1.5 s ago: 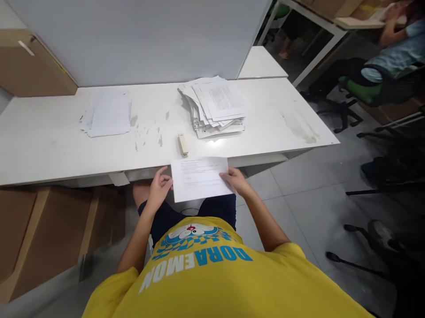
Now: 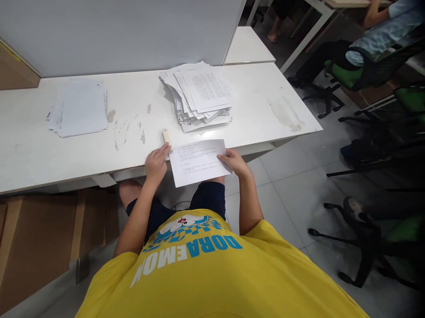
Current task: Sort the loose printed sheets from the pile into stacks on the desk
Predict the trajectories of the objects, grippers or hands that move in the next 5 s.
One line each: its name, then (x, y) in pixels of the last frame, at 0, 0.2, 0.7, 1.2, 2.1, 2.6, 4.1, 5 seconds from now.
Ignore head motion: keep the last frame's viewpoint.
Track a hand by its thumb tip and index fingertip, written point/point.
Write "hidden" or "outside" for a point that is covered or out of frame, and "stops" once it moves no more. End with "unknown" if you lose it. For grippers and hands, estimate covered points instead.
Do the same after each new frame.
white printed paper set: (199, 162) (207, 161) (222, 132) (213, 120) (197, 101) stops
white printed sheets: (84, 109) (84, 109) (84, 109) (84, 109) (108, 163) (98, 176) (125, 189) (136, 188)
left hand: (161, 157)/(171, 146) (161, 157)/(171, 145) (161, 159)/(170, 145) (134, 150)/(133, 133) (125, 180)/(116, 167) (102, 199)/(96, 181) (110, 194)/(114, 190) (126, 209)/(125, 197)
right hand: (218, 156)/(217, 157) (228, 155)/(226, 155) (243, 131)/(241, 130) unknown

